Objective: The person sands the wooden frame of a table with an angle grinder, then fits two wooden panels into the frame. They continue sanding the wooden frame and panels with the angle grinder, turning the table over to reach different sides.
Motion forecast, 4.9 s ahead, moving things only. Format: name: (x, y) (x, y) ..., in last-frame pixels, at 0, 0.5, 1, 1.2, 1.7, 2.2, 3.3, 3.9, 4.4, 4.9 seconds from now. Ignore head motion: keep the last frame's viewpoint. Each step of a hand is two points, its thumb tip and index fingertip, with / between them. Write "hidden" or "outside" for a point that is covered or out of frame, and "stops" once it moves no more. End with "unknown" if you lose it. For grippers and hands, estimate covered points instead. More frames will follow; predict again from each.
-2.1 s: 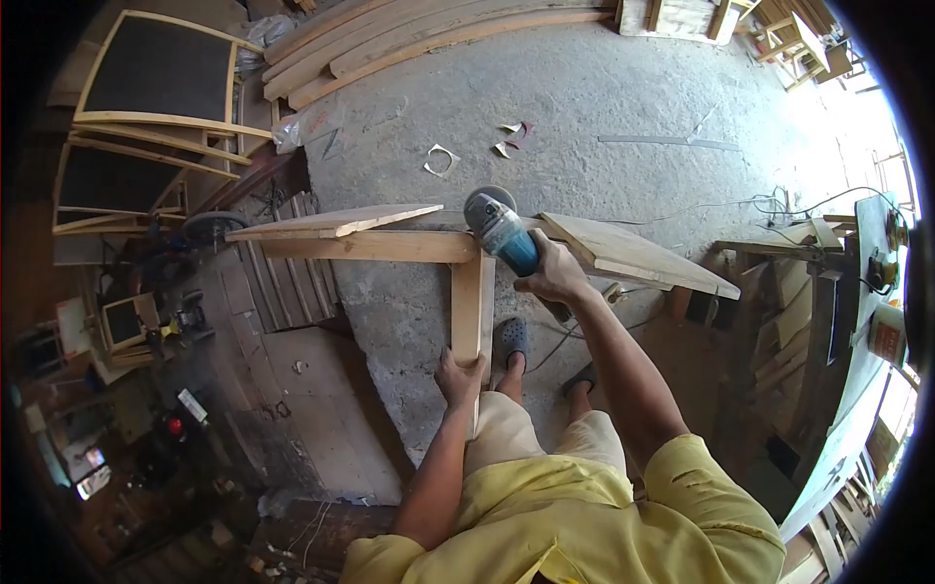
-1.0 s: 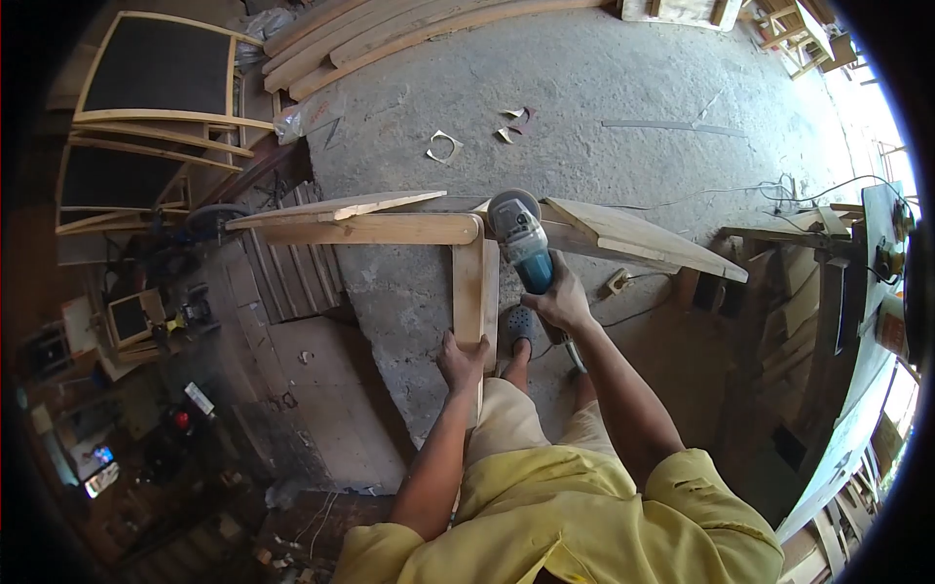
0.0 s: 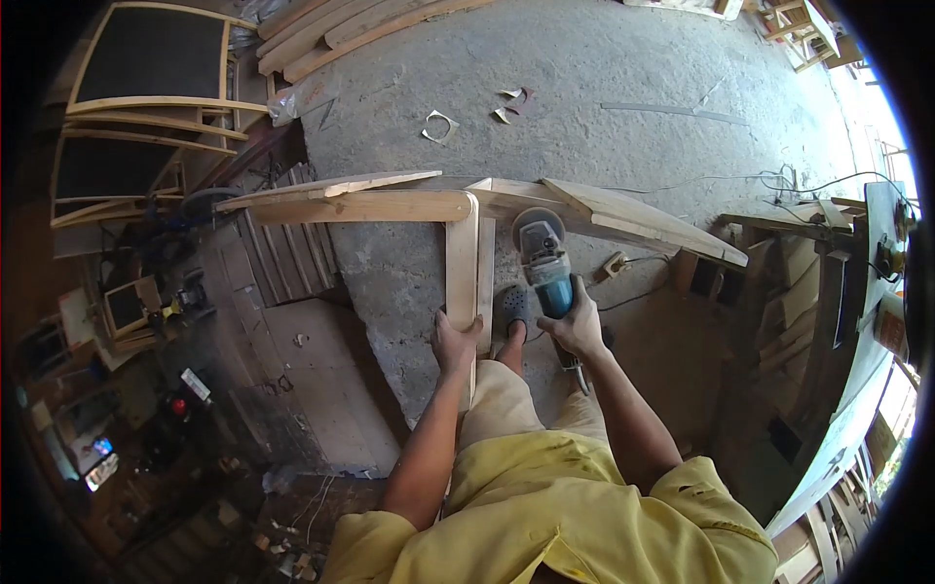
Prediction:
teal angle grinder: (546, 267) (545, 263) (525, 231) (543, 246) (565, 266) (553, 250) (642, 273) (711, 306) (541, 263) (633, 283)
left hand: (481, 317)/(451, 314) (577, 289)/(546, 288) (563, 249)/(540, 259) (573, 267)/(545, 273) (591, 289)/(563, 289) (586, 273)/(558, 273) (671, 296)/(642, 293) (712, 337)/(684, 319) (576, 277)/(552, 283) (655, 306)/(621, 308)
right hand: (541, 319)/(564, 275) (545, 302)/(564, 277) (530, 270)/(550, 251) (539, 281)/(558, 266) (554, 299)/(575, 277) (554, 287)/(571, 274) (641, 307)/(655, 284) (687, 328)/(698, 317) (553, 302)/(569, 285) (613, 316)/(627, 303)

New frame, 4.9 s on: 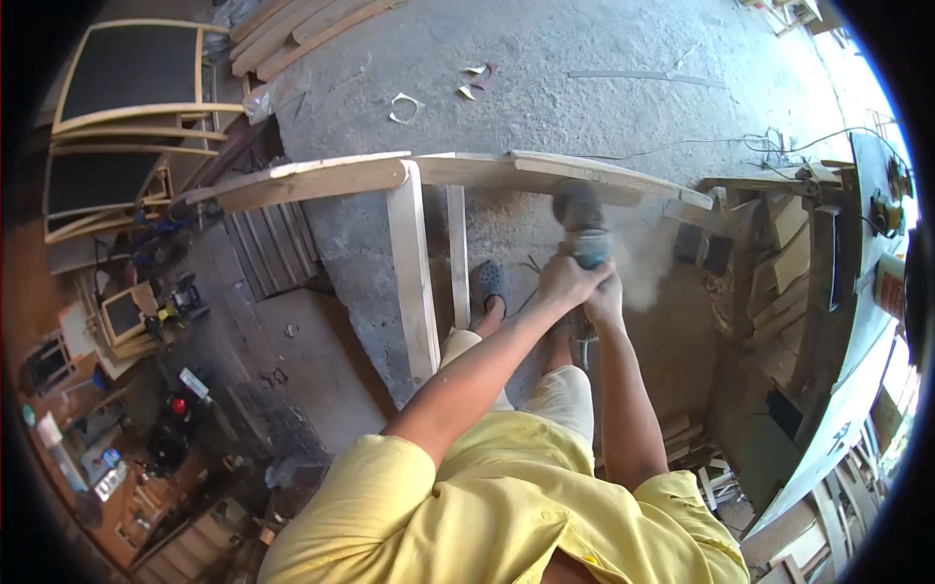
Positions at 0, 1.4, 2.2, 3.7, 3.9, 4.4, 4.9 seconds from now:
teal angle grinder: (586, 238) (636, 242) (569, 244) (705, 402) (680, 421) (582, 520) outside
left hand: (611, 260)/(577, 267) (661, 267)/(623, 263) (603, 268)/(573, 270) (624, 453)/(612, 432) (649, 498)/(651, 469) (584, 540)/(568, 517) outside
right hand: (565, 273)/(583, 261) (625, 274)/(636, 262) (574, 283)/(591, 263) (702, 400)/(697, 396) (679, 417)/(674, 415) (576, 529)/(570, 518) outside/(541, 567)

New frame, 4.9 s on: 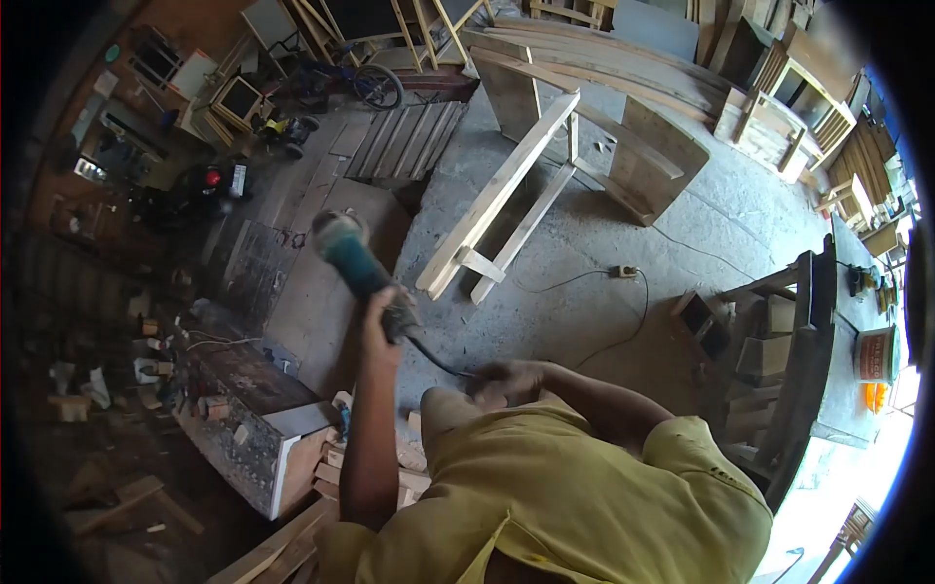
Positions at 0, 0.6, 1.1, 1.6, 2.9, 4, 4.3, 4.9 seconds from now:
teal angle grinder: (358, 267) (205, 257) (206, 222) (259, 139) (416, 34) (478, 8) (474, 14) (463, 66)
beige extension socket with cable: (624, 272) (624, 272) (427, 293) (326, 194) (456, 232) (456, 232) (456, 232) hidden
left hand: (385, 293)/(400, 291) (214, 262)/(225, 260) (216, 227)/(225, 228) (261, 153)/(270, 155) (405, 51)/(408, 52) (445, 30)/(463, 26) (438, 36)/(456, 31) (431, 73)/(462, 59)
right hand: (480, 396)/(470, 384) (675, 332)/(675, 342) (750, 245)/(764, 259) unknown

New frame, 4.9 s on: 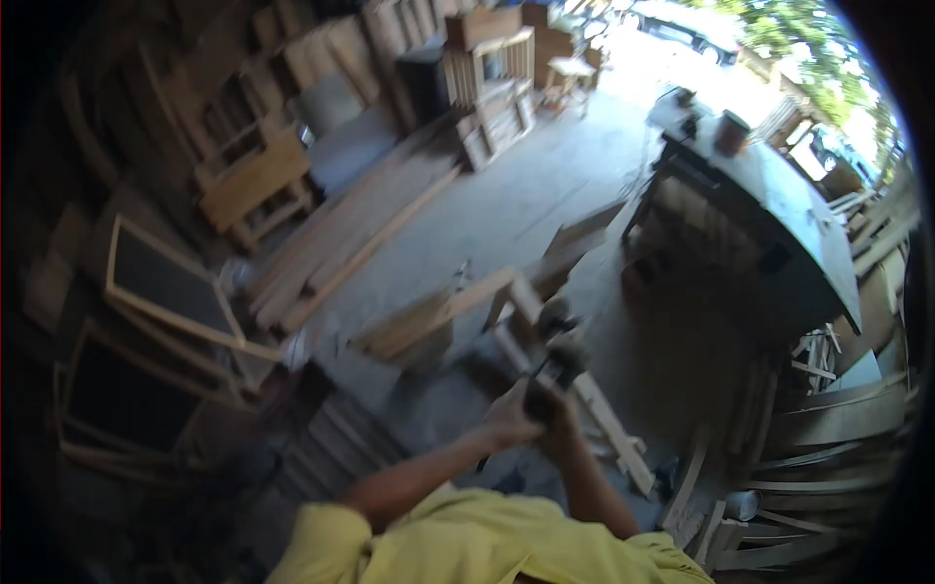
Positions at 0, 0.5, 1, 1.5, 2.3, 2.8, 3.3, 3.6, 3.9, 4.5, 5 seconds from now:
teal angle grinder: (551, 377) (505, 400) (450, 388) (434, 376) (421, 378) (462, 354) (468, 352) (481, 342) stops
left hand: (542, 422)/(531, 374) (380, 317)/(370, 303) (389, 326)/(369, 329) (375, 322)/(355, 316) (381, 331)/(359, 330) (391, 333)/(367, 334) (405, 336)/(378, 337) (400, 331)/(375, 329) (362, 317)/(339, 305) stops
right hand: (541, 384)/(533, 379) (486, 414)/(499, 401) (446, 401)/(456, 387) (440, 389)/(442, 375) (428, 390)/(430, 376) (466, 367)/(471, 355) (469, 366)/(477, 355) (476, 355)/(485, 346) (471, 345)/(484, 336) (471, 353)/(485, 348) (475, 352)/(486, 346)

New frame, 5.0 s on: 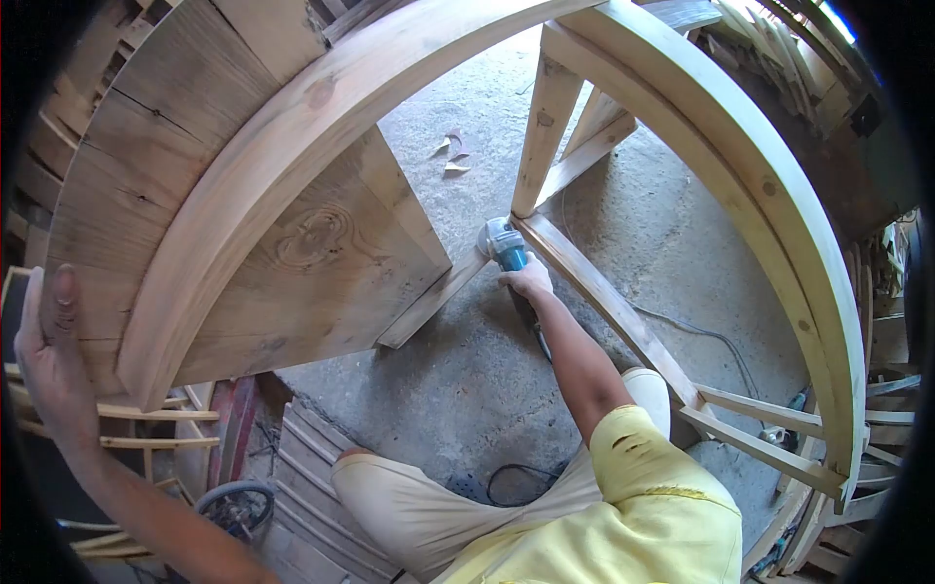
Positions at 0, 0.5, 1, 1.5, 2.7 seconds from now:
teal angle grinder: (508, 253) (493, 300) (436, 338) (510, 274) (534, 364)
left hand: (74, 290)/(56, 274) (70, 292)/(47, 270) (72, 278)/(43, 264) (73, 282)/(57, 257) (51, 287)/(58, 292)
right hand: (503, 283)/(522, 265) (498, 329)/(511, 300) (454, 362)/(459, 331) (505, 308)/(520, 284) (520, 395)/(531, 372)

